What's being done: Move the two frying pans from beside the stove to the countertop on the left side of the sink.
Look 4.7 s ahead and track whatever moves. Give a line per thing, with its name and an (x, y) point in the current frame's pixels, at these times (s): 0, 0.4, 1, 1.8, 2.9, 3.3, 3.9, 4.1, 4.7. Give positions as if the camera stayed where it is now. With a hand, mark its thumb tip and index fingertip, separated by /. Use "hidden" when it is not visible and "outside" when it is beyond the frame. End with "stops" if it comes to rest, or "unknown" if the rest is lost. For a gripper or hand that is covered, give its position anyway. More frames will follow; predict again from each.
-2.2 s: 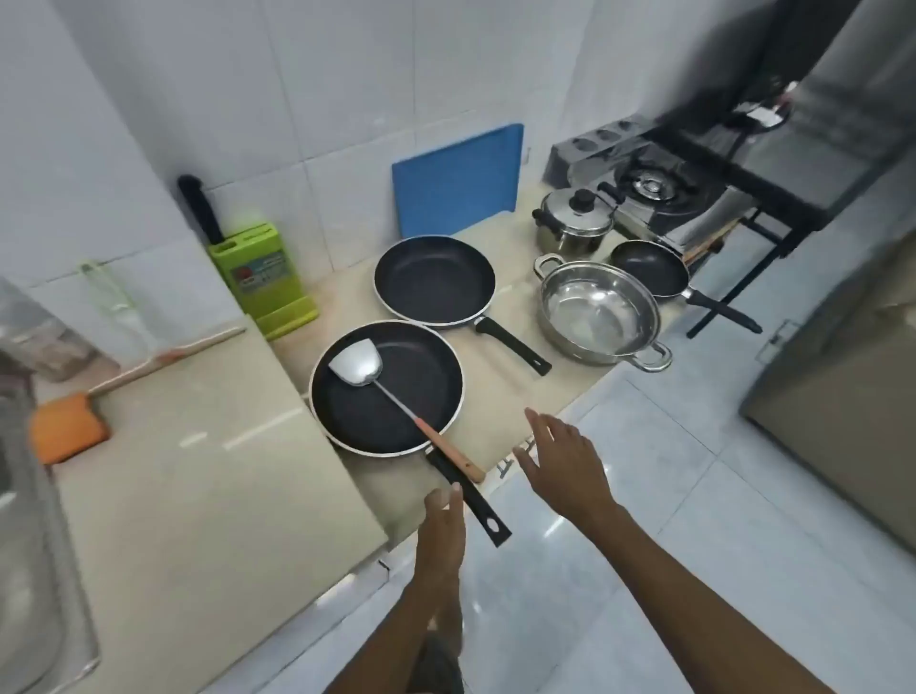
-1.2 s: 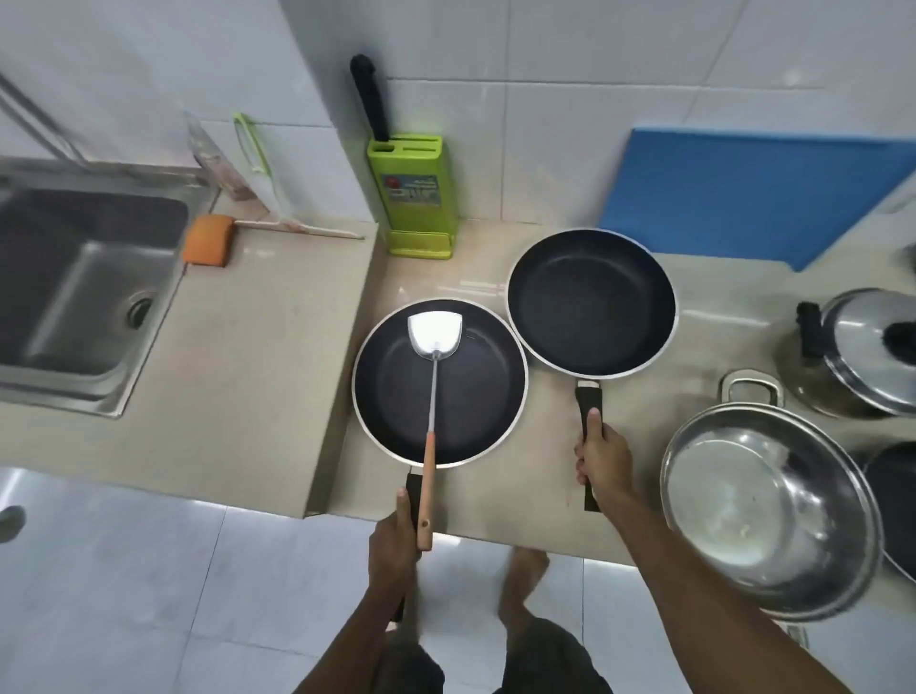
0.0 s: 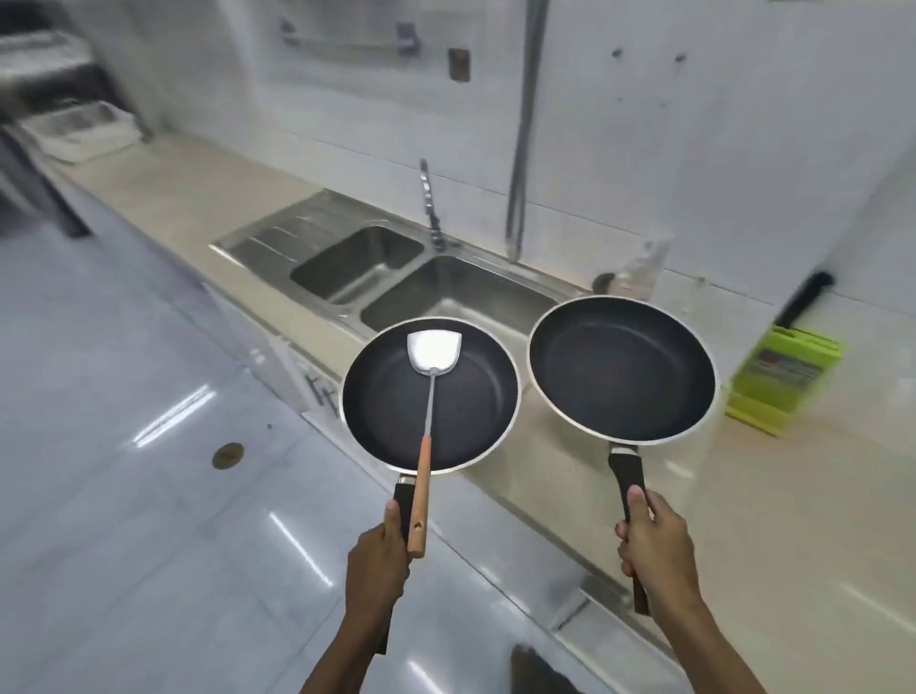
large black frying pan: (431, 396) (247, 317) (132, 227) (114, 152) (146, 123) (163, 124) (163, 122) (161, 121) (152, 129)
large black frying pan: (623, 369) (403, 280) (258, 204) (196, 150) (175, 133) (187, 135) (190, 134) (189, 134) (183, 142)
metal spatula with wooden handle: (426, 429) (251, 343) (139, 247) (115, 167) (145, 134) (162, 134) (163, 133) (161, 132) (150, 136)
left hand: (387, 499)/(411, 554) (233, 413)/(264, 447) (132, 306)/(161, 331) (107, 207)/(116, 227) (145, 166)/(140, 181) (164, 164)/(159, 179) (167, 165)/(162, 179) (167, 166)/(161, 178) (122, 194)/(112, 205)
right hand: (634, 492)/(616, 506) (436, 365)/(429, 382) (290, 265)/(288, 279) (211, 202)/(209, 209) (175, 182)/(176, 187) (188, 183)/(189, 188) (192, 182)/(192, 190) (192, 180)/(191, 190) (137, 204)/(139, 214)

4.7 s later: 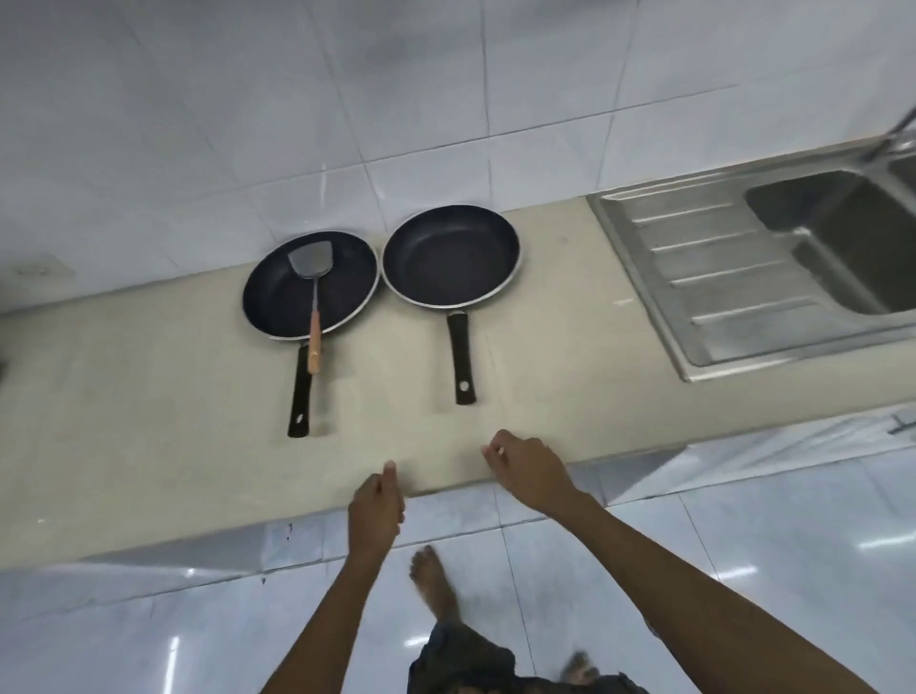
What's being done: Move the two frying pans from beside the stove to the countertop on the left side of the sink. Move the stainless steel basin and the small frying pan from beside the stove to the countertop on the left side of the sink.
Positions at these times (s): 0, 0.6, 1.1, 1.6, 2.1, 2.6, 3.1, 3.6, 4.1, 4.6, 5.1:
left hand: (390, 463)/(402, 502) outside outside outside outside outside outside outside outside outside outside
right hand: (488, 444)/(499, 458) outside outside outside outside outside outside outside outside outside outside

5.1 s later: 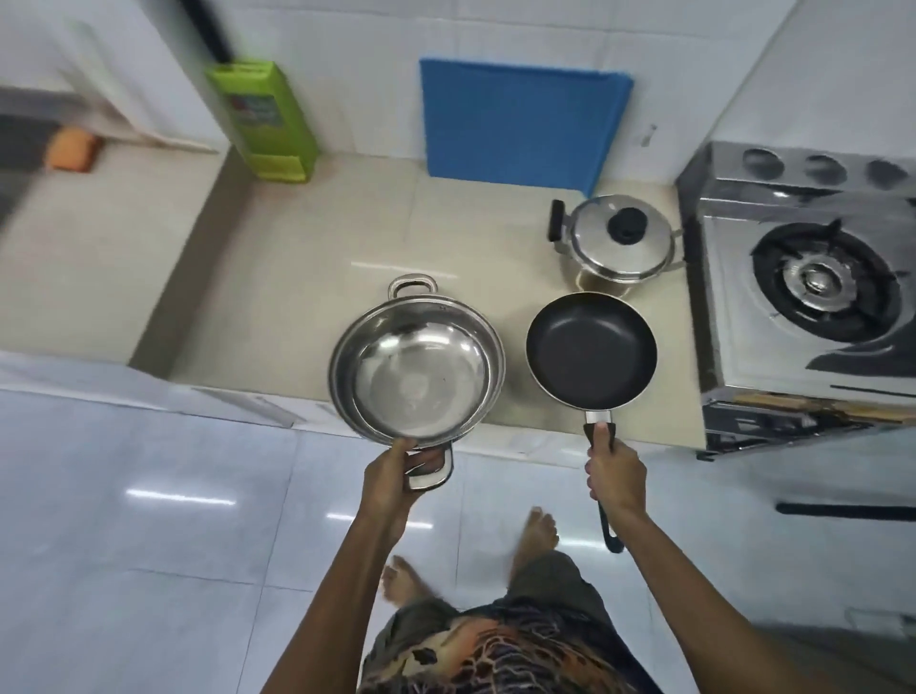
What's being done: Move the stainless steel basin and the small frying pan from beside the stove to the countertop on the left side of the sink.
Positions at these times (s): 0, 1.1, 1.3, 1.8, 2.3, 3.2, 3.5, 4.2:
two-handled stainless steel basin: (417, 372) outside outside outside outside outside outside outside
small black frying pan: (591, 351) outside outside outside outside outside outside outside
left hand: (424, 441)/(434, 443) outside outside outside outside outside outside outside
right hand: (601, 425)/(584, 459) outside outside outside outside outside outside outside

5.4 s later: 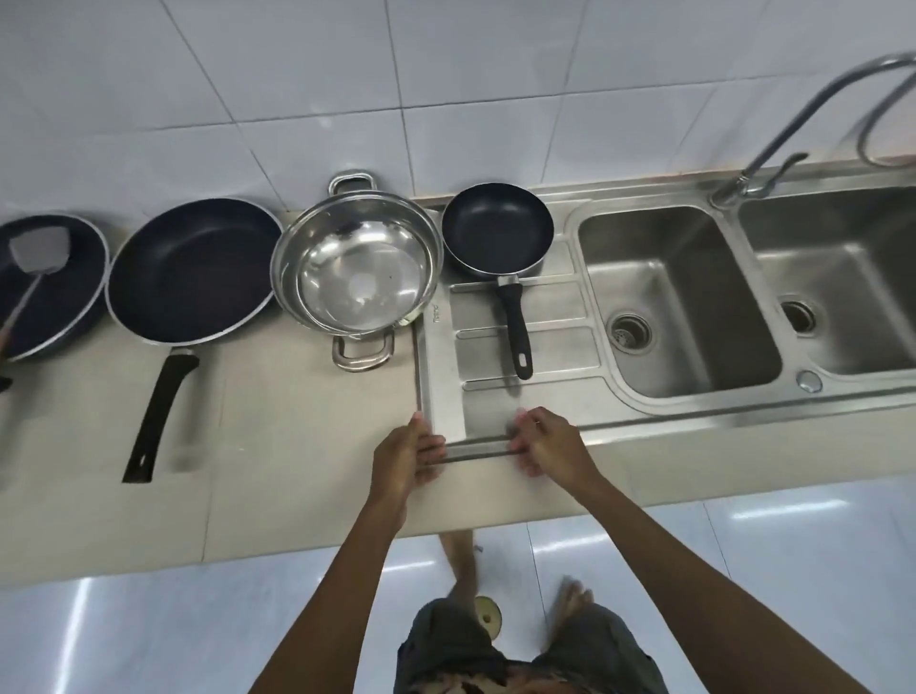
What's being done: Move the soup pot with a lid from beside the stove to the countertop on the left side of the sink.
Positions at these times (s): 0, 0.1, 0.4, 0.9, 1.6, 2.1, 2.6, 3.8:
left hand: (421, 415)/(432, 434) (453, 434)/(460, 451) (670, 553)/(635, 506) outside outside outside outside outside
right hand: (519, 412)/(515, 434) (532, 443)/(530, 457) (690, 554)/(692, 518) outside outside outside outside outside

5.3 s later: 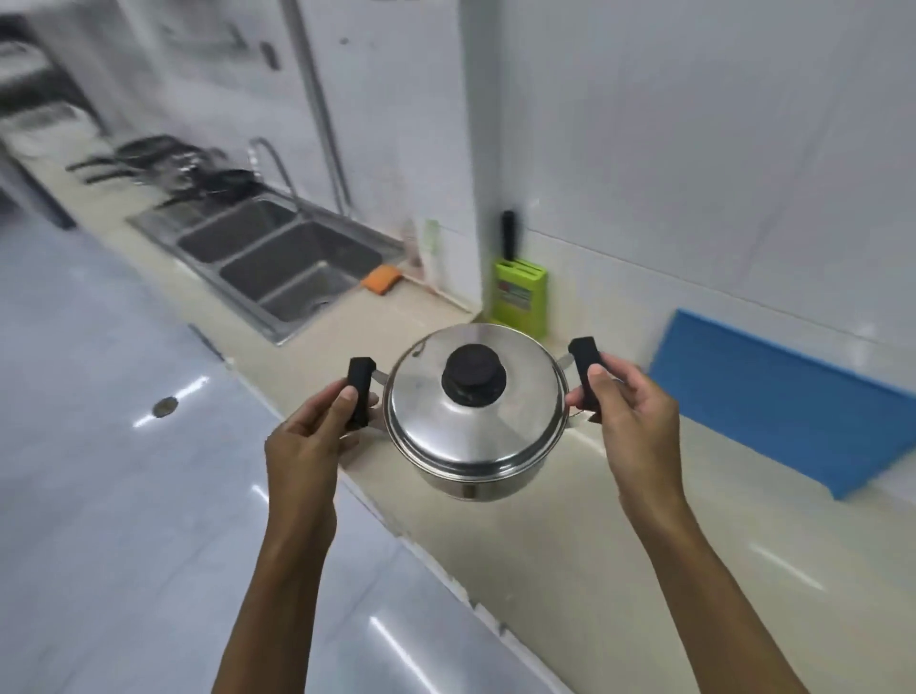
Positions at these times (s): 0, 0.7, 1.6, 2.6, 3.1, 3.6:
steel soup pot with lid: (475, 406) (112, 394) (31, 238) (89, 184) (102, 182) (107, 181)
left hand: (349, 394)/(354, 380) outside outside (44, 167)/(51, 168) (70, 164)/(79, 165) (78, 164)/(87, 164)
right hand: (595, 369)/(586, 354) (167, 325)/(170, 321) (59, 199)/(66, 197) (101, 175)/(103, 169) (105, 177)/(106, 173) (107, 173)/(114, 174)

